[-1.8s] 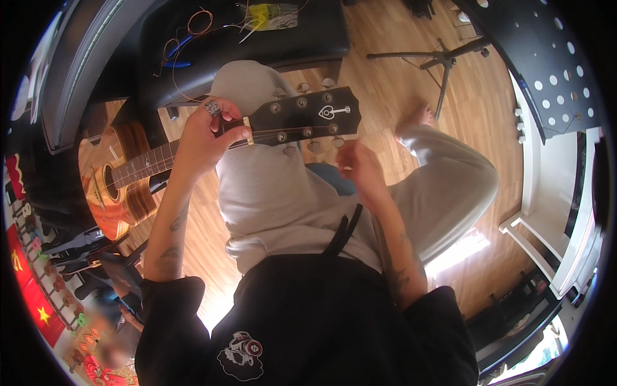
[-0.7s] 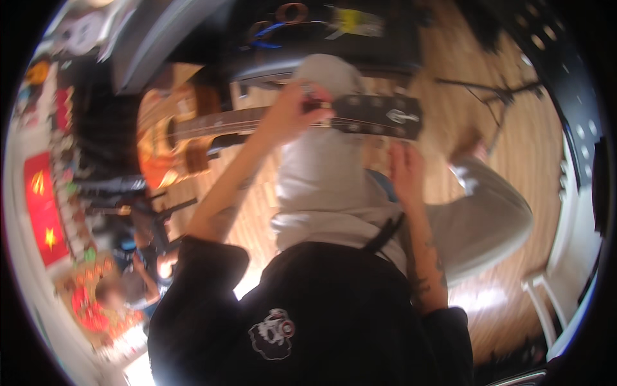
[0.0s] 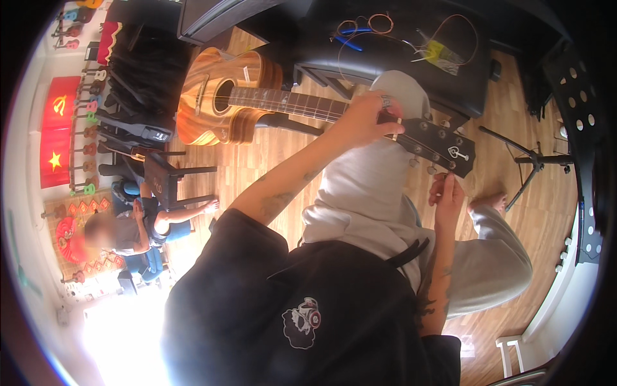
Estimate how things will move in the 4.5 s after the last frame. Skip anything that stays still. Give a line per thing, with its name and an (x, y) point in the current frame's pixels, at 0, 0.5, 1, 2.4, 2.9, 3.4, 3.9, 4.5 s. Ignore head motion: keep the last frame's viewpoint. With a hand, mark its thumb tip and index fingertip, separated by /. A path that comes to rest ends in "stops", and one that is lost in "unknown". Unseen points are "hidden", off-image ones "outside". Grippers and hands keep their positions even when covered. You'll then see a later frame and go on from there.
wooden acoustic guitar: (262, 98) (261, 99) (259, 98) (259, 97) (265, 96) (281, 99) (279, 98) (276, 98)
left hand: (399, 130)/(396, 119) (353, 116)/(342, 99) (330, 127)/(329, 101) (337, 98)/(321, 104) (346, 89)/(321, 103) (339, 87)/(318, 100) stops

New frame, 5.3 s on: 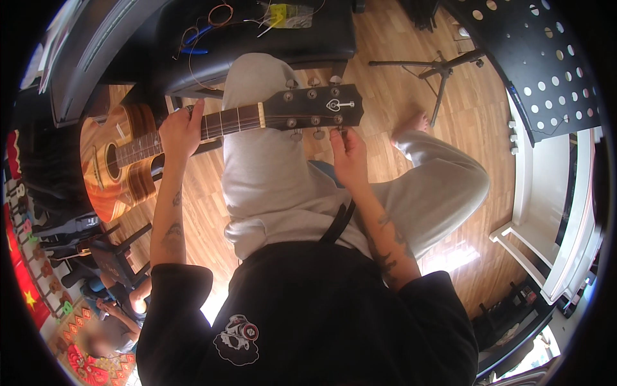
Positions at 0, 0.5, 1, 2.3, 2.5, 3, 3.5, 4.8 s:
wooden acoustic guitar: (143, 148) (131, 154) (146, 140) (132, 154) stops
left hand: (201, 102)/(189, 124) (209, 100)/(205, 121) (216, 96)/(212, 113) (207, 105)/(197, 121) (206, 107)/(196, 122) (207, 105)/(199, 122) (210, 103)/(206, 120) (210, 105)/(204, 121)
right hand: (333, 132)/(330, 133) (354, 126)/(346, 143) (355, 118)/(354, 127) (293, 134)/(289, 156) (289, 136)/(289, 155) (307, 132)/(290, 147) (310, 127)/(299, 138) (313, 134)/(301, 141)

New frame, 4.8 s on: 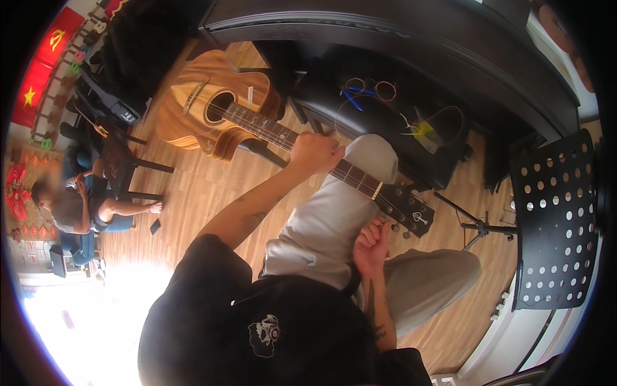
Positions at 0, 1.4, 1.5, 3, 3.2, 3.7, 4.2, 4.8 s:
wooden acoustic guitar: (255, 123) (259, 127) (259, 127) (270, 131) (256, 126) (256, 120) (270, 108) (297, 106)
left hand: (341, 151)/(324, 155) (402, 204)/(408, 172) (402, 205)/(409, 173) (398, 209)/(403, 180) (398, 210)/(403, 175) (246, 146)/(227, 134) (247, 164)/(232, 147) (293, 178)/(286, 179)
right hand: (388, 224)/(379, 223) (412, 233)/(387, 233) (413, 234)/(388, 234) (400, 234)/(391, 231) (425, 231)/(414, 217) (438, 224)/(425, 210) (449, 219)/(439, 208) (467, 223)/(460, 226)

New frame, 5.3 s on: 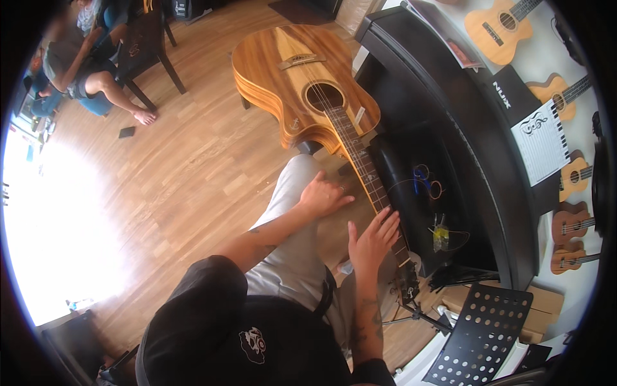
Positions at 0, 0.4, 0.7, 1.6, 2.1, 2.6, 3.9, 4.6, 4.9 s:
long uncoiled bronze guitar string: (429, 207) (429, 207) (429, 207) (429, 207) (428, 197) (427, 196) (443, 185) (468, 235) (453, 251)
left hand: (351, 200)/(340, 194) (355, 207)/(337, 203) (357, 210)/(339, 203) (353, 207)/(337, 201) (348, 204)/(337, 195) (344, 203)/(328, 199) (328, 200)/(322, 198) (453, 237)/(466, 219) (437, 226)/(440, 223)
right hand: (354, 223)/(388, 209) (379, 215)/(407, 202) (360, 230)/(386, 205) (437, 218)/(441, 215) (432, 209)/(432, 207) (431, 205)/(433, 205) (453, 202)/(454, 203) (472, 254)/(475, 252) (463, 280)/(466, 278)

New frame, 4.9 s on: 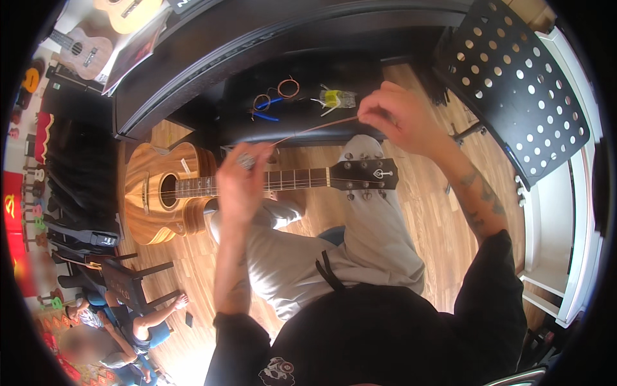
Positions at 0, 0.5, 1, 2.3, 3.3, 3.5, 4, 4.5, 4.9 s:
long uncoiled bronze guitar string: (313, 128) (281, 164) (279, 170) (316, 191) (304, 213) (280, 207) (291, 223) (303, 215) (302, 239)
left hand: (264, 151)/(264, 143) (119, 202)/(121, 197) (124, 230)/(125, 224) (287, 209)/(306, 219) (283, 211)/(285, 194) (283, 213)/(282, 197) (287, 227)/(280, 201) (304, 225)/(311, 223) (294, 242)/(298, 248)
right hand: (369, 120)/(368, 115) (429, 157)/(428, 151) (423, 152)/(425, 147) (373, 190)/(367, 187) (382, 232)/(366, 213) (359, 240)/(339, 214) (309, 220)/(306, 217) (319, 208)/(316, 213) (313, 229)/(311, 231)

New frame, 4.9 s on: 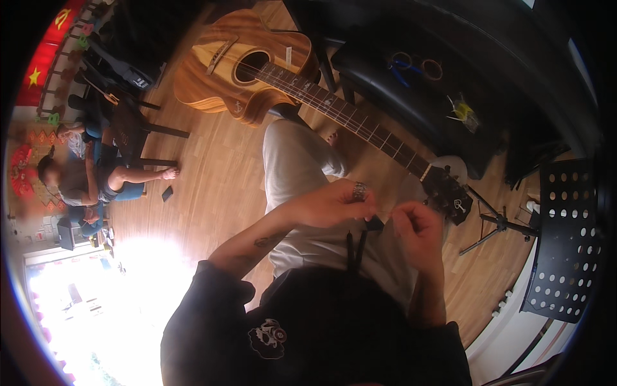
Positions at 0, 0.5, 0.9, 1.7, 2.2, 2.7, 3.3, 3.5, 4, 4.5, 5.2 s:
long uncoiled bronze guitar string: (385, 215) (372, 211) (370, 213) (360, 210) (364, 209) (373, 203) (368, 206) (369, 204) (385, 208) (380, 211) (380, 222)
left hand: (374, 211)/(369, 219) (369, 209)/(367, 210) (365, 211)/(365, 212) (360, 210)/(352, 211) (358, 207)/(355, 213) (364, 196)/(365, 202) (364, 207)/(361, 207) (362, 204)/(359, 203) (368, 203)/(370, 212) (369, 205)/(369, 207) (373, 223)/(371, 225)
right hand: (396, 212)/(391, 212) (379, 217)/(377, 214) (377, 219)/(376, 214) (365, 216)/(364, 211) (367, 213)/(368, 211) (379, 203)/(377, 202) (375, 210)/(375, 209) (374, 209)/(376, 208) (391, 211)/(388, 207) (385, 213)/(385, 208) (382, 226)/(384, 220)

